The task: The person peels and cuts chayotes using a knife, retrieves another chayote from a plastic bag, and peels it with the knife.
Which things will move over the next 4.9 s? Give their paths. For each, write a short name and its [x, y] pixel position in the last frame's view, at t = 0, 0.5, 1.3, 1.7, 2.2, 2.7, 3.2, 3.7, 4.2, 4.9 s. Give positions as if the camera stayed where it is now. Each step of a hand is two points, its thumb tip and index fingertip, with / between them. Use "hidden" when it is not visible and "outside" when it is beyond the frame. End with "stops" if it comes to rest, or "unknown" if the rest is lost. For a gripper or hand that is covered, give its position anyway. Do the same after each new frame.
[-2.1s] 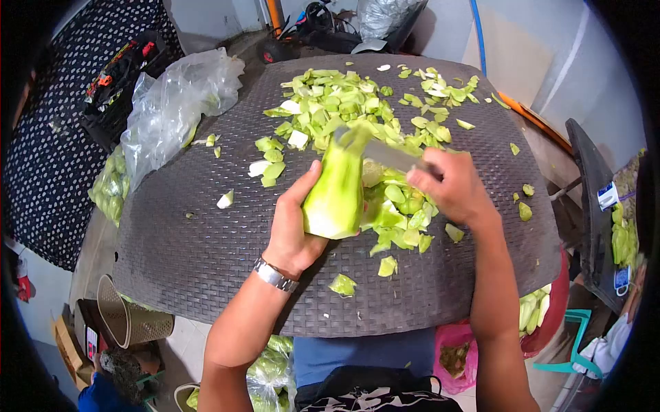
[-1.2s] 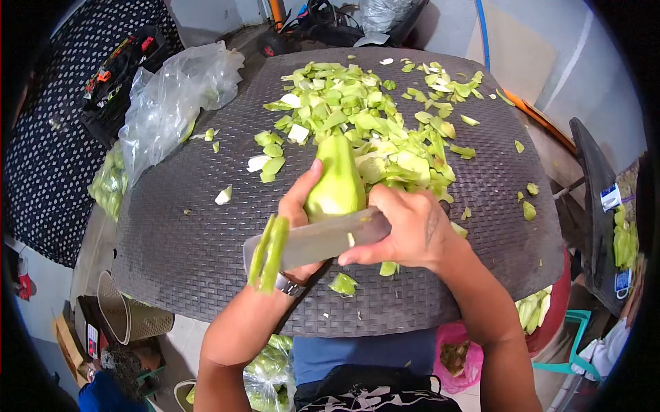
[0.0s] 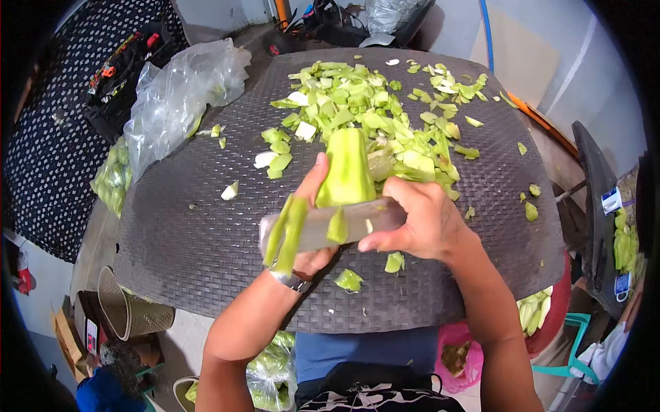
pale green chayote: [345, 180] [350, 193] [336, 178] [339, 180] [342, 182] [342, 175] [347, 189] [349, 194] [350, 187] [355, 204]
broad steel knife with black handle: [345, 222] [384, 177] [436, 134] [336, 191] [326, 227] [347, 203] [353, 187] [386, 153] [352, 195] [372, 167]
left hand: [312, 159]/[350, 157] [311, 163]/[355, 163] [302, 148]/[343, 150] [307, 154]/[346, 156] [317, 157]/[358, 157] [314, 157]/[352, 156] [323, 165]/[359, 164] [327, 157]/[359, 164] [318, 160]/[358, 161] [331, 162]/[367, 174]
right hand: [359, 247]/[396, 205] [389, 206]/[423, 179] [456, 124]/[439, 187] [361, 224]/[393, 219] [339, 257]/[380, 209] [361, 230]/[398, 197] [370, 215]/[407, 195] [397, 179]/[428, 174] [369, 217]/[406, 191] [389, 188]/[421, 174]

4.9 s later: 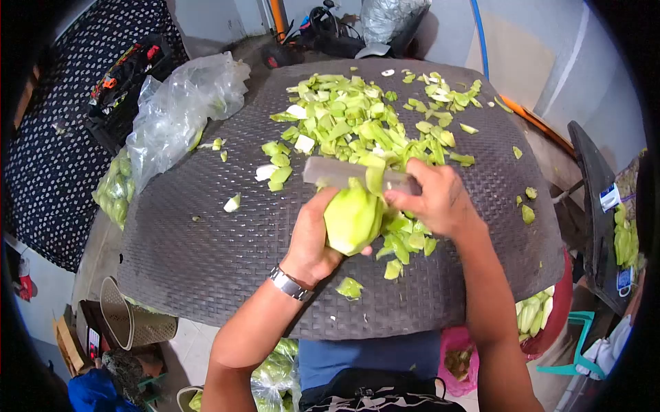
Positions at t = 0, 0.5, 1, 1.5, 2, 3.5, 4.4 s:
pale green chayote: [354, 214] [336, 199] [343, 188] [346, 188] [332, 198] [336, 196] [345, 201]
broad steel knife with black handle: [369, 178] [363, 168] [332, 231] [338, 219] [369, 184] [421, 144] [360, 179]
left hand: [329, 175]/[364, 185] [316, 167]/[342, 170] [315, 171]/[350, 169] [318, 171]/[352, 165] [305, 178]/[339, 173] [305, 166]/[345, 169] [319, 174]/[355, 174]
right hand: [385, 197]/[416, 183] [381, 197]/[415, 196] [348, 248]/[385, 215] [354, 241]/[390, 212] [383, 204]/[418, 192] [433, 143]/[435, 196] [375, 209]/[411, 198]

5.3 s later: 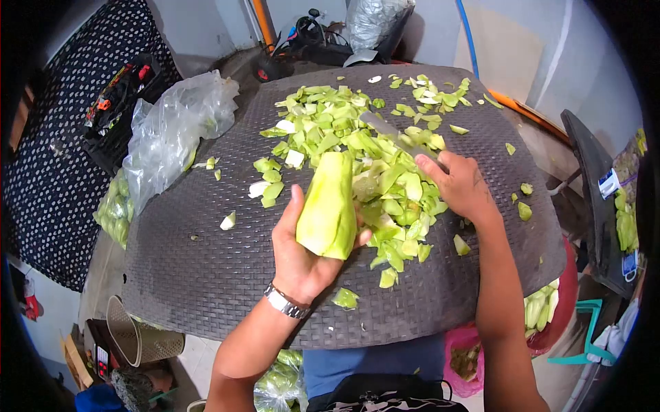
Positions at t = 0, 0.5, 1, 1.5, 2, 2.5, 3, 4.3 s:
pale green chayote: [329, 206] [323, 207] [335, 210] [330, 204] [339, 211] [343, 223] [349, 221] [321, 215]
broad steel knife with black handle: [406, 143] [321, 252] [336, 218] [319, 256] [342, 216] [376, 190] [378, 180] [315, 261]
left hand: [288, 185]/[343, 182] [297, 183]/[337, 183] [308, 191]/[340, 189] [302, 186]/[341, 186] [307, 205]/[329, 189] [320, 196]/[362, 198] [326, 194]/[367, 200] [301, 183]/[337, 183]
right hand: [421, 161]/[447, 177] [335, 277]/[371, 229] [351, 246]/[388, 216] [337, 276]/[371, 229] [360, 241]/[394, 212] [390, 205]/[420, 187] [391, 198]/[426, 193] [331, 285]/[370, 241]

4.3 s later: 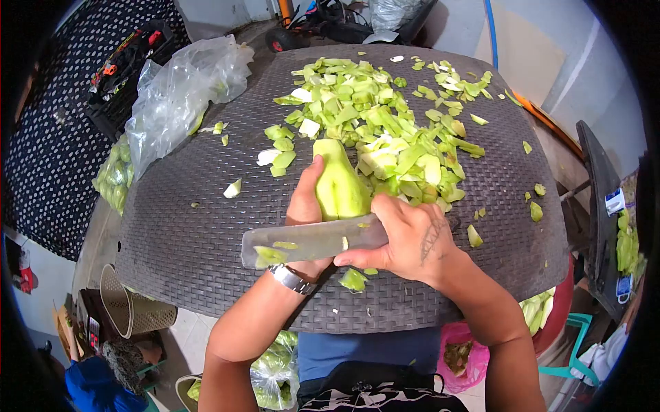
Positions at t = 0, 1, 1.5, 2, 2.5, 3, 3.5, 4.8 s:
pale green chayote: [339, 187] [352, 180] [348, 181] [356, 195] [358, 204] [347, 185] [354, 198] [352, 191]
broad steel knife with black handle: [328, 238] [350, 217] [351, 208] [362, 198] [388, 182] [368, 191] [396, 152] [388, 141]
left hand: [321, 151]/[360, 155] [322, 153]/[363, 153] [319, 152]/[362, 153] [324, 158]/[366, 162] [323, 159]/[371, 164] [316, 154]/[353, 154] [330, 158]/[362, 162] [340, 170]/[364, 166]
right hand: [342, 266]/[389, 221] [367, 236]/[408, 199] [367, 232]/[405, 203] [376, 225]/[413, 193] [401, 197]/[433, 162] [384, 211]/[422, 199] [410, 177]/[445, 175] [414, 165]/[444, 187]

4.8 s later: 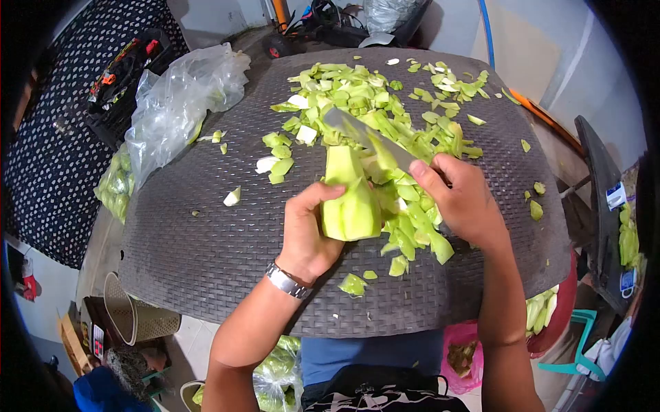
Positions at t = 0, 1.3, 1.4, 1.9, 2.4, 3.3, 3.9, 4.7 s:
pale green chayote: [349, 197] [350, 211] [335, 202] [357, 217] [334, 199] [356, 214] [329, 207] [336, 193]
broad steel knife with black handle: [384, 146] [406, 156] [412, 152] [400, 170] [415, 150] [408, 152] [402, 147] [331, 244]
left hand: [336, 177]/[360, 172] [369, 232]/[341, 139] [360, 211]/[318, 138] [372, 244]/[366, 147] [353, 212]/[332, 135] [374, 232]/[361, 140] [303, 161]/[342, 171] [316, 155]/[355, 160]
right hand: [410, 170]/[441, 191] [444, 176]/[447, 140] [450, 173]/[454, 139] [443, 184]/[443, 147] [452, 172]/[457, 140] [448, 174]/[453, 146] [409, 182]/[423, 175] [350, 278]/[355, 178]

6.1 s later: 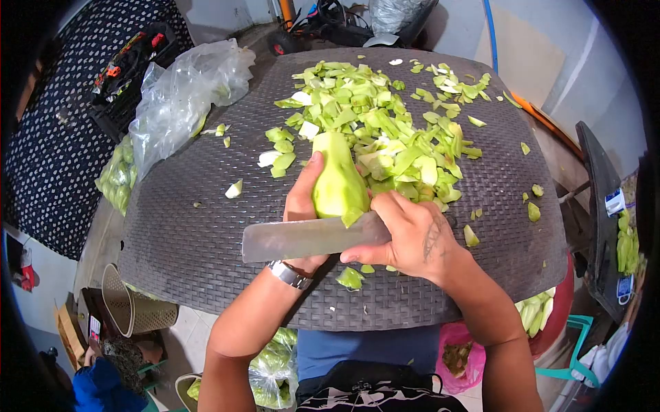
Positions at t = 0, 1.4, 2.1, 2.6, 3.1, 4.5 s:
broad steel knife with black handle: [328, 236] [332, 232] [329, 231] [362, 171] [331, 232] [390, 169]
right hand: [344, 264]/[380, 211] [346, 255]/[385, 214] [343, 257]/[376, 209] [372, 195]/[408, 194] [346, 260]/[384, 211] [402, 187]/[437, 171]

